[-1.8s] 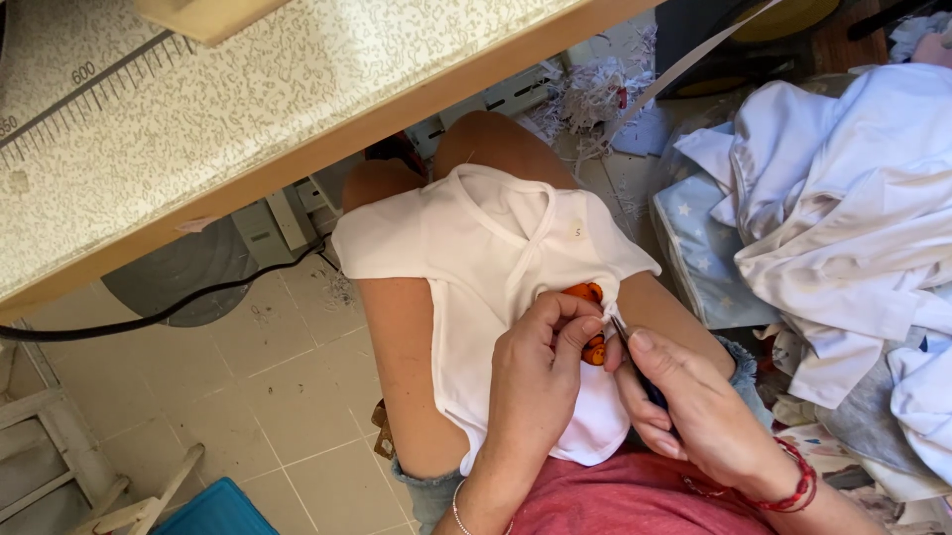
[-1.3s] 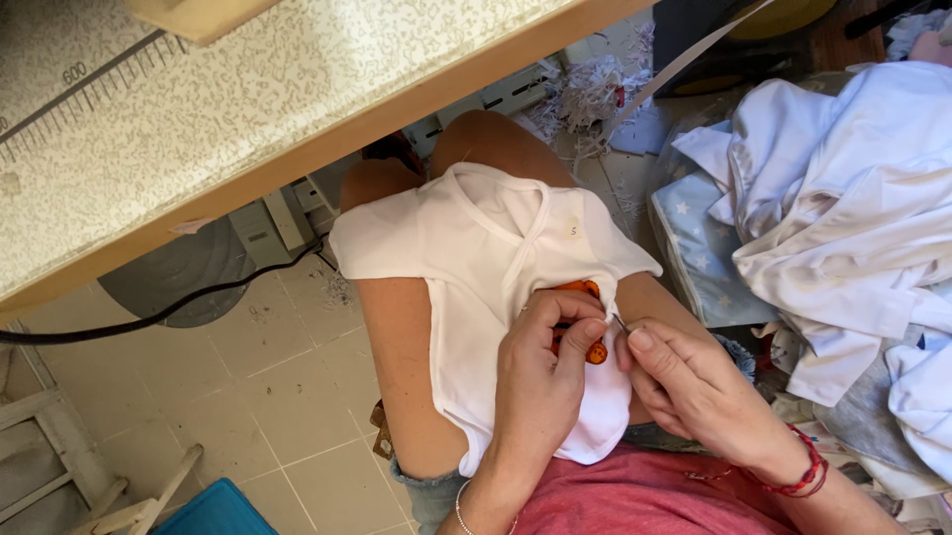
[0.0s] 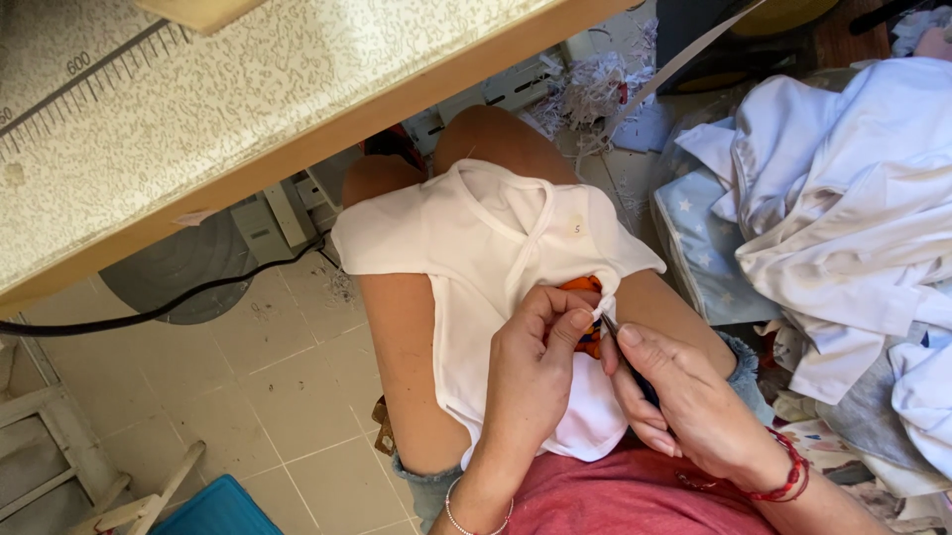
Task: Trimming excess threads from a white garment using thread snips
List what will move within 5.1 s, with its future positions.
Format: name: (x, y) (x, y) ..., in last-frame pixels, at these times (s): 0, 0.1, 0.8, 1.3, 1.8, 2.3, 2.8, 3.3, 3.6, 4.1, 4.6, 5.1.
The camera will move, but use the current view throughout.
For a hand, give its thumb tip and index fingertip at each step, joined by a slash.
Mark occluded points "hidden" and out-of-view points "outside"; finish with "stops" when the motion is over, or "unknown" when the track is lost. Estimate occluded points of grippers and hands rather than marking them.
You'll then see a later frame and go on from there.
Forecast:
white baby garment with bear patch: (503, 293) (502, 293) (500, 290) (496, 296) (504, 326) (569, 343) (687, 470) (541, 404) (526, 382) (538, 368) (329, 462) (479, 346)
dark blue thread snips: (634, 367) (632, 367) (677, 374) (697, 348) (914, 292) (818, 359) outside (696, 394) (634, 380) (671, 364) (722, 276) (685, 362)
left hand: (580, 313)/(591, 318) (578, 311)/(587, 319) (587, 326)/(588, 330) (624, 358)/(603, 343) (544, 331)/(541, 336) (613, 279)/(744, 179) outside (489, 453)/(490, 350) (411, 383)/(376, 368) (495, 358)/(482, 364) outside (529, 378)/(520, 362)
right hand: (623, 328)/(609, 377) (619, 327)/(609, 376) (670, 315)/(661, 385) (635, 350)/(629, 347) (802, 283)/(781, 292) (755, 354)/(752, 348) outside (633, 392)/(620, 379) (594, 382)/(578, 376) (624, 367)/(619, 369) (635, 273)/(636, 291) (606, 342)/(607, 338)

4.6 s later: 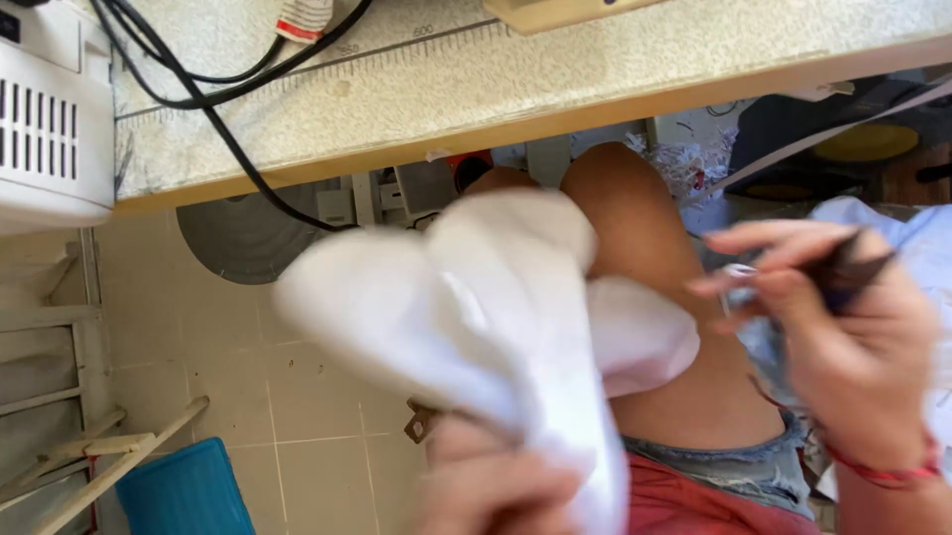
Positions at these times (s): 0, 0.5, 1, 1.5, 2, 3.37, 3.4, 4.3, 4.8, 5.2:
white baby garment with bear patch: (513, 342) (605, 312) (601, 312) (595, 312) (609, 320) (573, 359) (573, 359) (587, 356) stops
dark blue thread snips: (845, 276) (778, 362) (756, 346) (716, 386) (770, 385) hidden hidden hidden hidden hidden
left hand: (577, 501)/(565, 467) (648, 343)/(651, 323) (649, 323)/(646, 316) (644, 321)/(666, 307) (642, 372)/(640, 365) (583, 380)/(581, 369) (584, 381)/(582, 369) (615, 387)/(613, 378) (619, 390)/(619, 383) (616, 390)/(620, 382)
right hand: (769, 268)/(767, 281) (711, 334)/(712, 331) (697, 317)/(705, 295) (692, 339)/(687, 320) (713, 373)/(713, 343) (630, 358)/(618, 342) (624, 360)/(617, 339) (628, 392)/(639, 380) (633, 378)/(637, 373) (637, 381)/(644, 379)

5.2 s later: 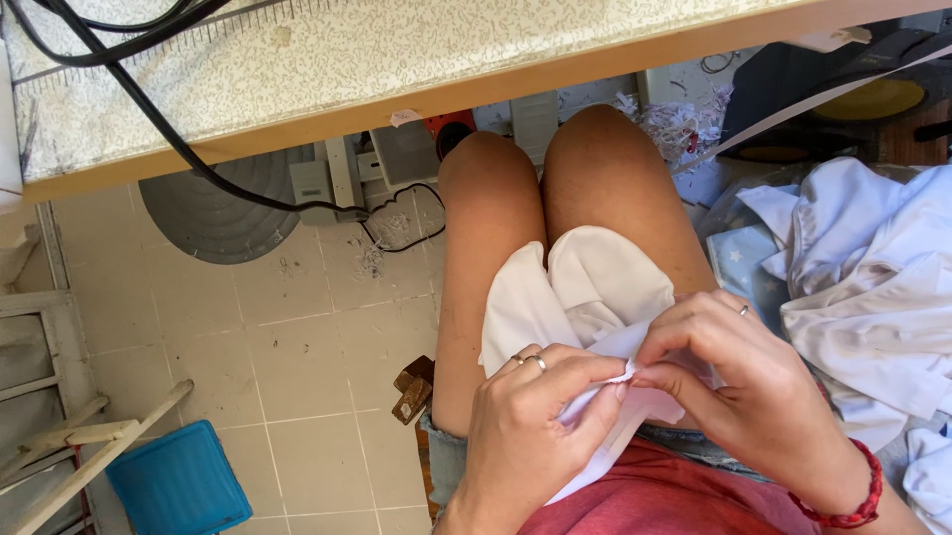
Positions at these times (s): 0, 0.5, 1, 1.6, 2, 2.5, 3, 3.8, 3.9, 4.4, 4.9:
white baby garment with bear patch: (588, 339) (588, 337) (589, 337) (590, 339) (591, 340) (592, 339) (593, 341) (603, 358) stops
dark blue thread snips: hidden hidden hidden hidden hidden hidden outside outside outside (904, 29) (714, 358)
left hand: (616, 381)/(620, 372) (616, 383)/(626, 375) (615, 381)/(623, 376) (625, 380)/(618, 366) (629, 382)/(624, 377) (641, 386)/(635, 382) (639, 388)/(635, 380) (634, 367)/(626, 362) (638, 363)/(626, 360) (635, 342)/(628, 336) (630, 347)/(620, 342)
right hand: (638, 369)/(646, 367) (647, 364)/(653, 374) (645, 373)/(655, 367) (659, 368)/(648, 363) (667, 374)/(654, 375) (669, 370)/(662, 378) (686, 353)/(680, 363) (681, 314)/(672, 328) (671, 318)/(675, 321) outside (708, 385)/(711, 391)

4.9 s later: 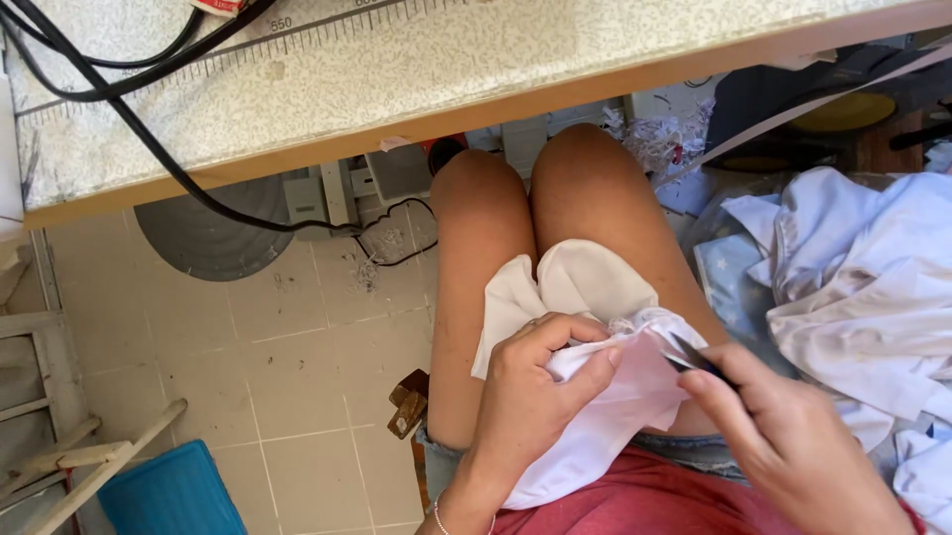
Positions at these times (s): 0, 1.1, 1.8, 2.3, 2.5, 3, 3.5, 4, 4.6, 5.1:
white baby garment with bear patch: (595, 364) (597, 368) (598, 366) (593, 367) (593, 367) (594, 367) (597, 368) (604, 367) (615, 370) (604, 371)
dark blue thread snips: (699, 363) (662, 347) (672, 363) (670, 364) (674, 362) (669, 366) (714, 362) outside (803, 284) (681, 371)
left hand: (615, 353)/(606, 349) (625, 364)/(623, 359) (616, 356)/(624, 355) (617, 363)/(627, 359) (624, 365)/(631, 362) (637, 376)/(641, 363) (645, 381)/(641, 369) (638, 385)/(634, 371) (641, 381)/(630, 378) (650, 386)/(642, 378)
right hand: (693, 389)/(697, 395) (668, 372)/(677, 396) (674, 387)/(697, 408) (670, 387)/(701, 407) (672, 387)/(702, 406) (672, 386)/(696, 412) (711, 392)/(720, 399) (916, 192)/(920, 210) (745, 291)/(760, 261) (694, 389)/(696, 412)

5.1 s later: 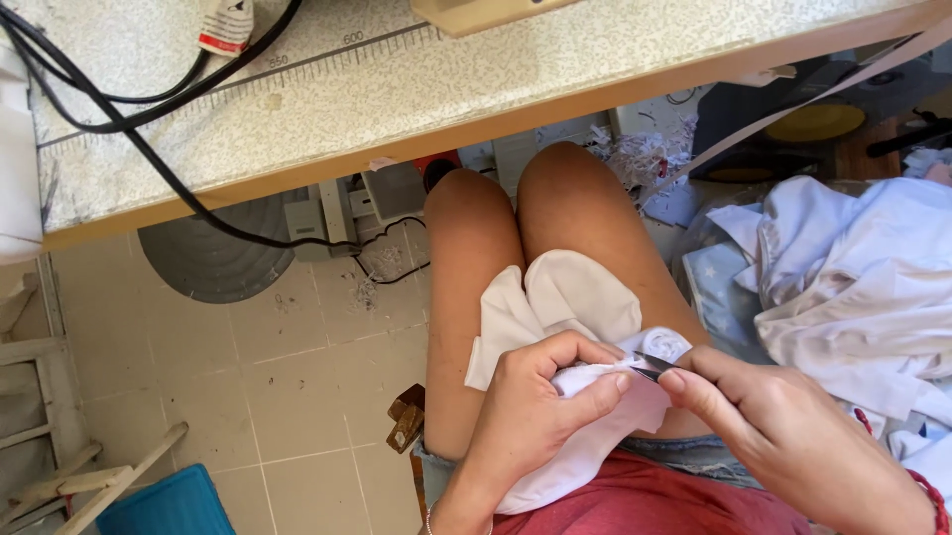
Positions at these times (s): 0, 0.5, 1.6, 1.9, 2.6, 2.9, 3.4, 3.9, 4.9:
dark blue thread snips: (662, 370) (705, 337) (662, 390) (670, 393) (668, 395) (720, 362) (820, 298) (678, 401) (667, 395)
left hand: (626, 380)/(619, 373) (624, 384)/(618, 378) (637, 405)/(635, 392) (637, 404)/(638, 395) (632, 408)/(641, 393) (636, 404)/(642, 398) (632, 400)/(633, 399) (644, 409)/(643, 406) (645, 407)/(648, 400)
right hand: (673, 385)/(677, 408) (712, 354)/(701, 363) (667, 405)/(697, 434) (670, 409)/(690, 436) (664, 418)/(696, 437) (736, 339)/(720, 359) (769, 300)/(779, 282) (694, 415)/(700, 438) (685, 402)/(680, 430)

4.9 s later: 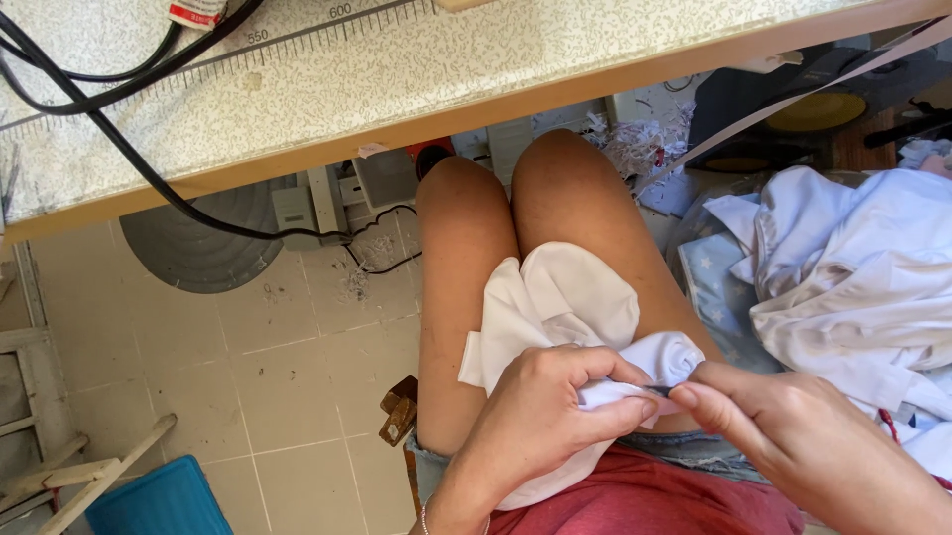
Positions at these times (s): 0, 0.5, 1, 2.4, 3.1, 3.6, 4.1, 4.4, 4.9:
white baby garment with bear patch: (577, 354) (588, 370) (578, 369) (14, 177) outside outside outside outside outside
dark blue thread snips: (666, 391) (819, 78) outside stops
left hand: (648, 407)/(651, 399) (618, 372)/(618, 372) (598, 368)/(586, 366) unknown
right hand: (686, 399)/(680, 426) (872, 76)/(877, 79) (702, 238)/(691, 233) outside outside outside outside outside outside

